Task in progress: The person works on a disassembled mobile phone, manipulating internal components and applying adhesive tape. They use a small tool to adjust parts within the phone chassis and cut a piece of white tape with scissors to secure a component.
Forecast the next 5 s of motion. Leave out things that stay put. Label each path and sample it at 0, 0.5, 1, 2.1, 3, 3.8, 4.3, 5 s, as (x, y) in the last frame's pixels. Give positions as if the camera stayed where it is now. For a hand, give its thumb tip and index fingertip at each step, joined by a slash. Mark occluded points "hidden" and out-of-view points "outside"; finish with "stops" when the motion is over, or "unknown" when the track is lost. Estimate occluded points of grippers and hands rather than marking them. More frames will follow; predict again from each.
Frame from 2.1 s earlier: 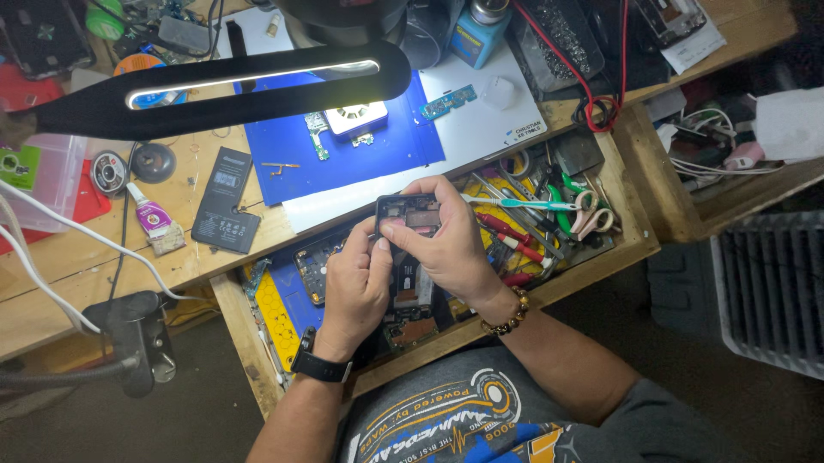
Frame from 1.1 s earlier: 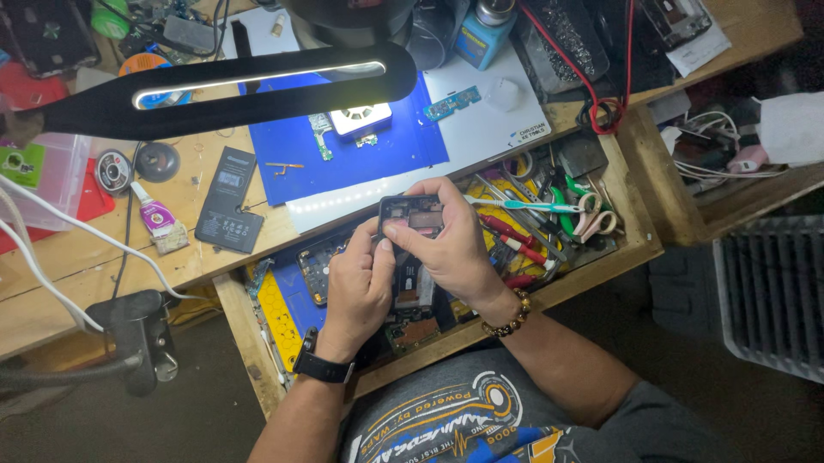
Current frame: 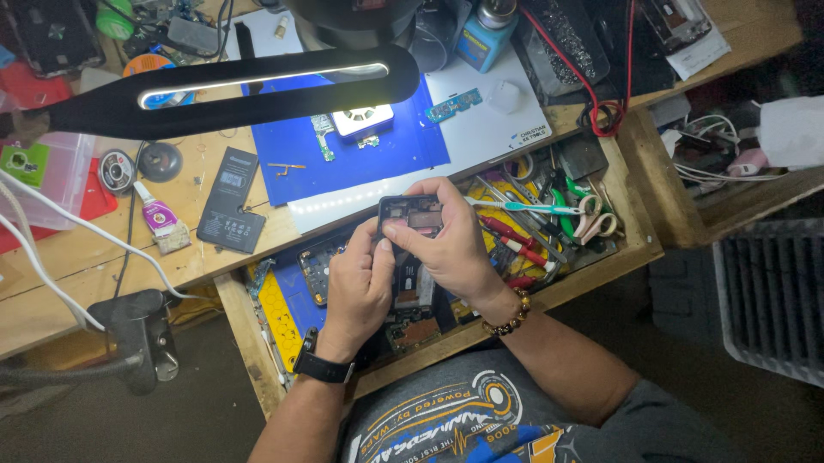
left hand: (387, 240)/(392, 217) (386, 240)/(393, 220) (387, 239)/(394, 219) (388, 238)/(396, 220) (396, 236)/(404, 219) (398, 245)/(405, 223) (400, 249)/(406, 225) (404, 249)/(411, 229)
right hand: (390, 226)/(403, 198) (388, 227)/(403, 198) (390, 227)/(403, 199) (393, 227)/(405, 199) (404, 222)/(412, 196) (404, 233)/(414, 204) stops

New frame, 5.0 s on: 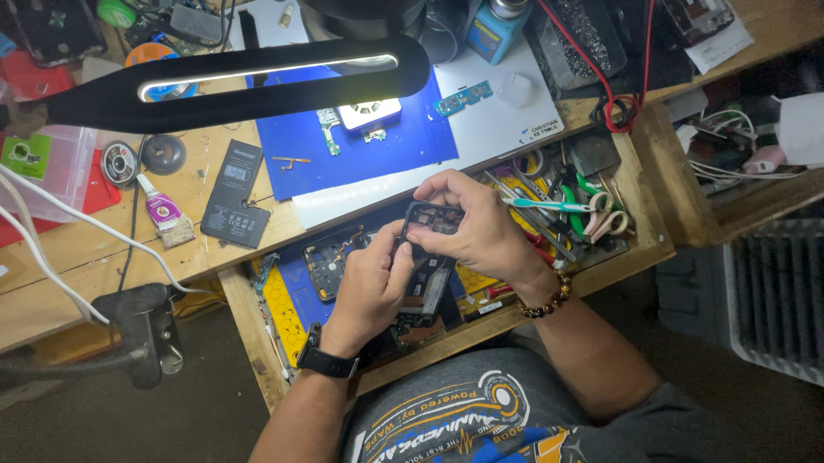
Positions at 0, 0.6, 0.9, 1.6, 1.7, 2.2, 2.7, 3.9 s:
left hand: (408, 245)/(416, 224) (409, 245)/(416, 223) (410, 245)/(417, 225) (411, 245)/(419, 225) (411, 245)/(419, 225) (401, 242)/(423, 227) (403, 237)/(431, 238) (413, 243)/(423, 268)
right hand: (413, 234)/(415, 198) (413, 234)/(417, 198) (413, 234)/(417, 198) (416, 235)/(418, 200) (415, 235)/(417, 200) (422, 233)/(420, 208) (425, 229)/(423, 201) (434, 236)/(430, 203)

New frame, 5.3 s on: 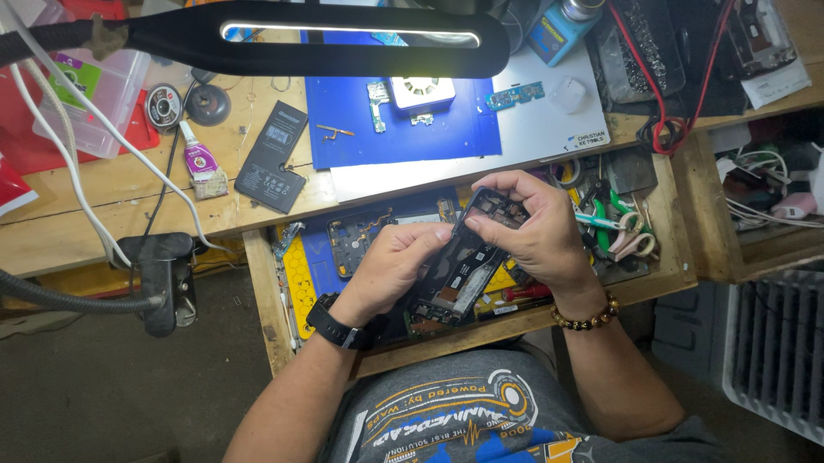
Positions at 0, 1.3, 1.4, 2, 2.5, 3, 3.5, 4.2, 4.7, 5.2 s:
left hand: (445, 233)/(465, 237) (441, 236)/(459, 241) (441, 236)/(459, 241) (440, 235)/(458, 241) (439, 235)/(457, 240) (439, 235)/(458, 239) (439, 235)/(459, 239) (443, 233)/(466, 232) (450, 245)/(452, 236) (454, 248)/(452, 236)
right hand: (471, 220)/(474, 189) (470, 230)/(467, 191) (471, 230)/(467, 191) (470, 230)/(467, 191) (469, 228)/(466, 192) (469, 228)/(464, 192) (469, 229)/(464, 194) (472, 229)/(471, 196) (479, 228)/(482, 197) (476, 230)/(479, 206)

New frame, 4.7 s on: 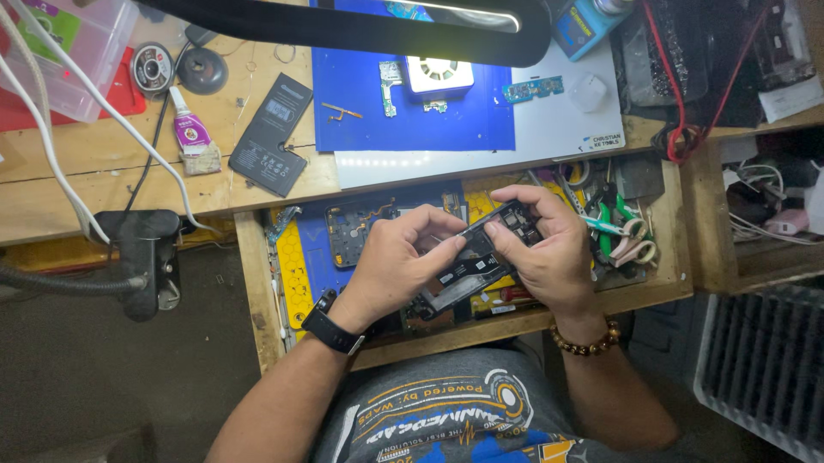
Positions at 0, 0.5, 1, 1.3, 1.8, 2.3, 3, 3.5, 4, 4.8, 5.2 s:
black disassembled phone chassis: (471, 260) (467, 265) (463, 266) (461, 268) (464, 268) (466, 272) (451, 291) stops
left hand: (459, 243)/(460, 233) (462, 246)/(460, 233) (461, 244)/(453, 234) (459, 241)/(450, 236) (460, 243)/(451, 235) (466, 253)/(456, 247) (461, 291)/(442, 294) (456, 290)/(436, 293) (450, 302)/(432, 296) (431, 308)/(443, 285) (432, 310)/(444, 290)
right hand: (490, 227)/(496, 195) (485, 229)/(490, 204) (479, 233)/(482, 208) (475, 232)/(479, 210) (476, 230)/(478, 208) (483, 258)/(482, 235) (485, 291)/(478, 276) (489, 295)/(475, 278) (495, 297)/(472, 278) (495, 299)/(474, 275) (490, 303)/(473, 278)

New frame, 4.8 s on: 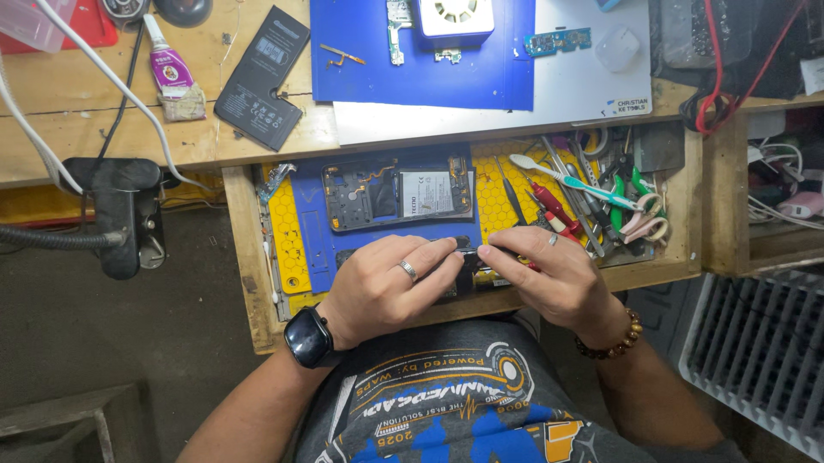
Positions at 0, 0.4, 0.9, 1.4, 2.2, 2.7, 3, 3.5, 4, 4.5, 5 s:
black disassembled phone chassis: (460, 262) (458, 264) (463, 261) (464, 258) (464, 234) (456, 232) (449, 234) (449, 233) (456, 239) stops
left hand: (439, 278)/(454, 255) (440, 281)/(456, 259) (441, 278)/(461, 254) (454, 273)/(470, 250) (447, 251)/(474, 225) (435, 254)/(455, 230) (438, 256)/(446, 235) (432, 254)/(455, 231) (432, 242)/(452, 227) stops
right hand: (507, 272)/(488, 246) (501, 277)/(486, 249) (503, 270)/(487, 247) (504, 266)/(488, 250) (506, 233)/(491, 229) (522, 247)/(484, 230) (510, 240)/(479, 231) (504, 236)/(477, 228) (484, 228)/(483, 221) (484, 229)/(478, 222) (480, 233)/(478, 224)

